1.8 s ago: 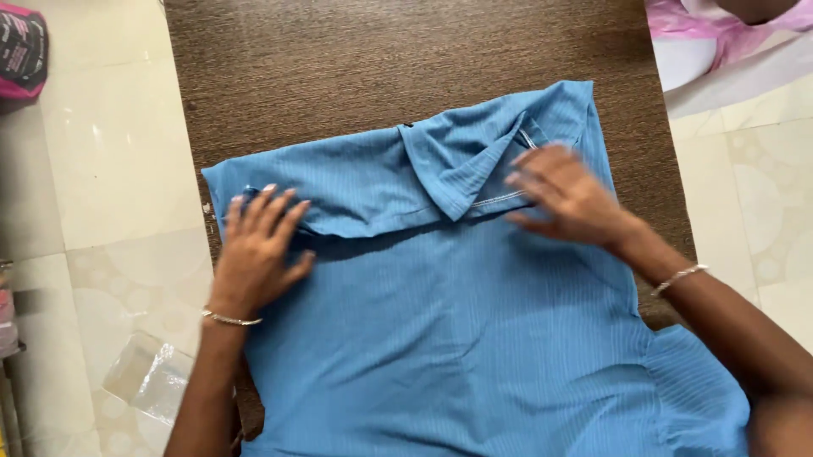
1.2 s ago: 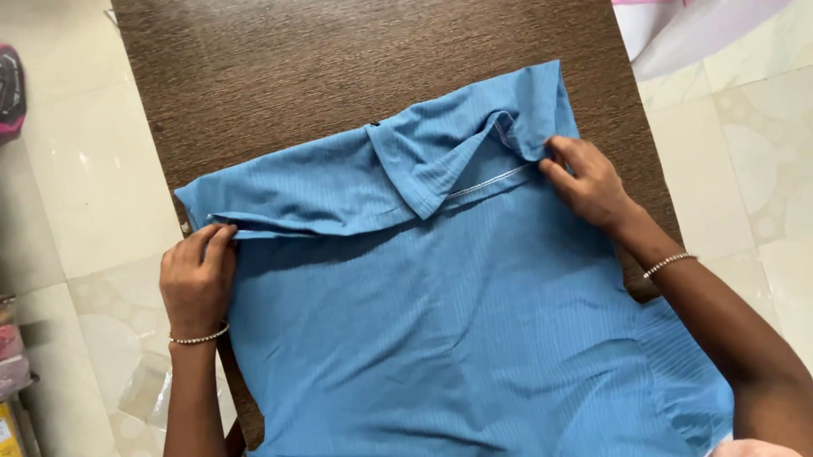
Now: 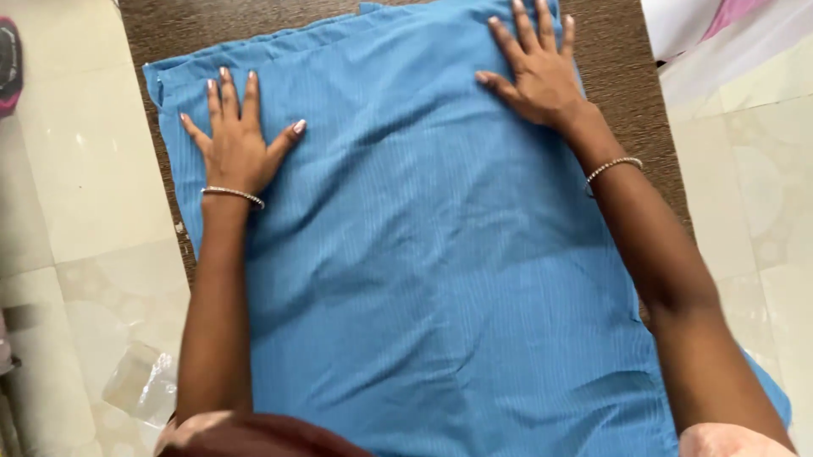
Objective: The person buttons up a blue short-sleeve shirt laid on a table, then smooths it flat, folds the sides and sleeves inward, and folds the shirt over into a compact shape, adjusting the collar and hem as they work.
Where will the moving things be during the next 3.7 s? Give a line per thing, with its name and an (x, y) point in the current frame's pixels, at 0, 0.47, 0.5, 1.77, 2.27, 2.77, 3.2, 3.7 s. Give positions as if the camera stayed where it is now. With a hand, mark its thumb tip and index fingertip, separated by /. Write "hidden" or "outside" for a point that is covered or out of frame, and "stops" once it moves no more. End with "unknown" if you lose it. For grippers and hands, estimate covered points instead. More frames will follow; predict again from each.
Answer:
blue short-sleeve shirt: (426, 254) (419, 250) (423, 251) (475, 347) (438, 310) (487, 257) (469, 232) (468, 190)
left hand: (304, 120)/(246, 69) (292, 124)/(237, 74) (291, 125)/(237, 75) outside (399, 419)/(354, 385) (247, 362)/(286, 341) (291, 338)/(314, 342) (288, 356)/(315, 345)
right hand: (480, 77)/(496, 17) (487, 40)/outside (485, 35)/outside outside (532, 373)/(541, 316) (475, 456)/(460, 426) (475, 442)/(460, 424) (444, 371)/(448, 357)

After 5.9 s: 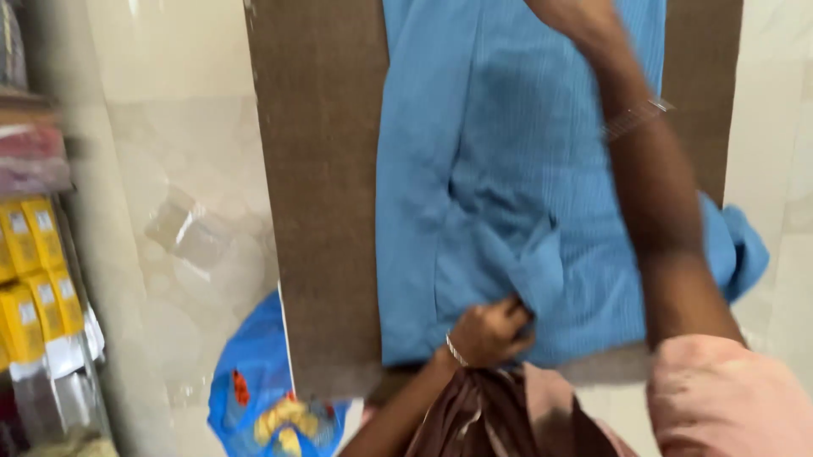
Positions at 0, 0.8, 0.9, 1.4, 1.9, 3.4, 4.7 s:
blue short-sleeve shirt: (527, 133) (502, 142) (502, 130) (501, 158) (489, 167) (516, 123) (535, 72)
left hand: (531, 336)/(528, 313) (511, 323)/(517, 294) (431, 300)/(419, 284) (398, 314)/(385, 312) (433, 324)/(440, 298) (389, 158)/(382, 131) outside

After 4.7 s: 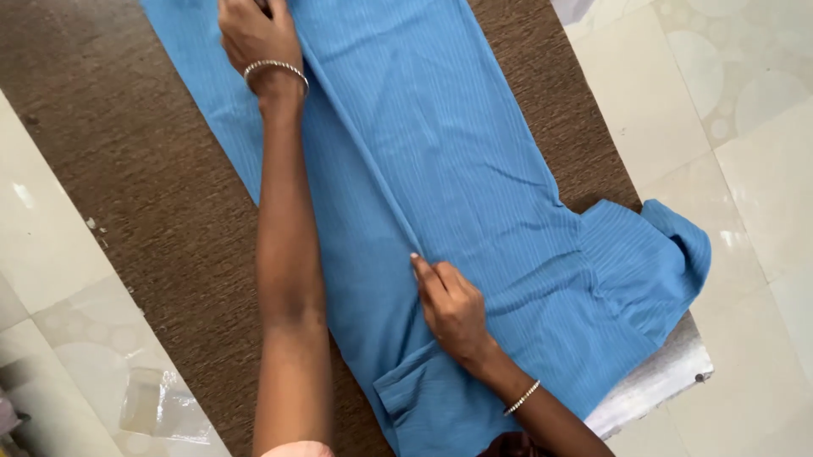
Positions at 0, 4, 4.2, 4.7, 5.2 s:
blue short-sleeve shirt: (400, 165) (377, 221) (390, 253) (360, 246) (359, 243)
left hand: outside/(259, 7) (373, 298)/(378, 276) (369, 368)/(404, 348) (428, 419)/(380, 378) (303, 410)/(306, 386)
right hand: (415, 274)/(414, 254) outside/(618, 453) outside (427, 442)/(412, 423) (429, 454)/(397, 443)

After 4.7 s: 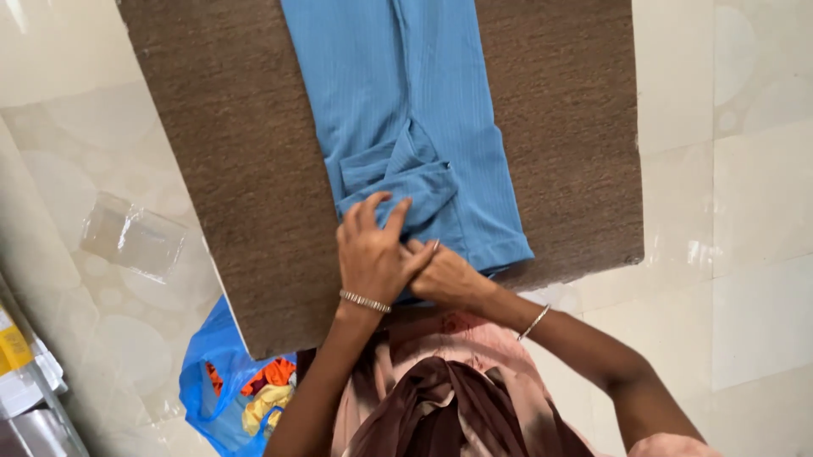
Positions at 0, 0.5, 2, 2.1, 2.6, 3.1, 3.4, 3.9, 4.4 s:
blue short-sleeve shirt: (396, 89) (397, 83) (396, 99) (399, 100) (387, 94) (375, 76) (374, 77) (398, 59) (408, 68)
left hand: (430, 241)/(400, 191) (311, 219)/(315, 203) (447, 53)/(433, 45) (452, 56)/(435, 45) (446, 104)/(432, 40) (401, 298)/(412, 244) (398, 310)/(407, 258) outside outside
right hand: (413, 279)/(403, 262) (421, 275)/(396, 257) (483, 183)/(496, 160) (482, 186)/(503, 158) (413, 270)/(419, 215) (440, 269)/(433, 238) (441, 293)/(437, 246) outside outside

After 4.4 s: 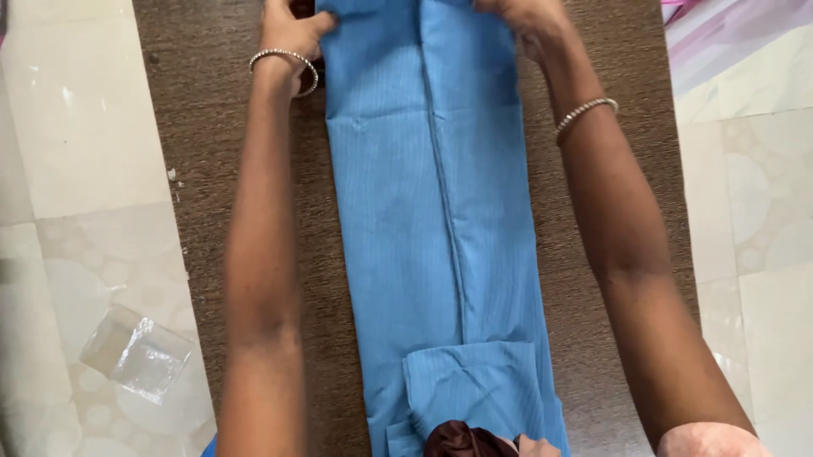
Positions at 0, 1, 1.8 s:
blue short-sleeve shirt: (441, 254) (433, 305) (432, 325)
left hand: (330, 16)/outside (375, 234)/(358, 182) (377, 274)/(381, 261)
right hand: (480, 5)/(492, 1) (465, 241)/(491, 154) (458, 245)/(445, 224)

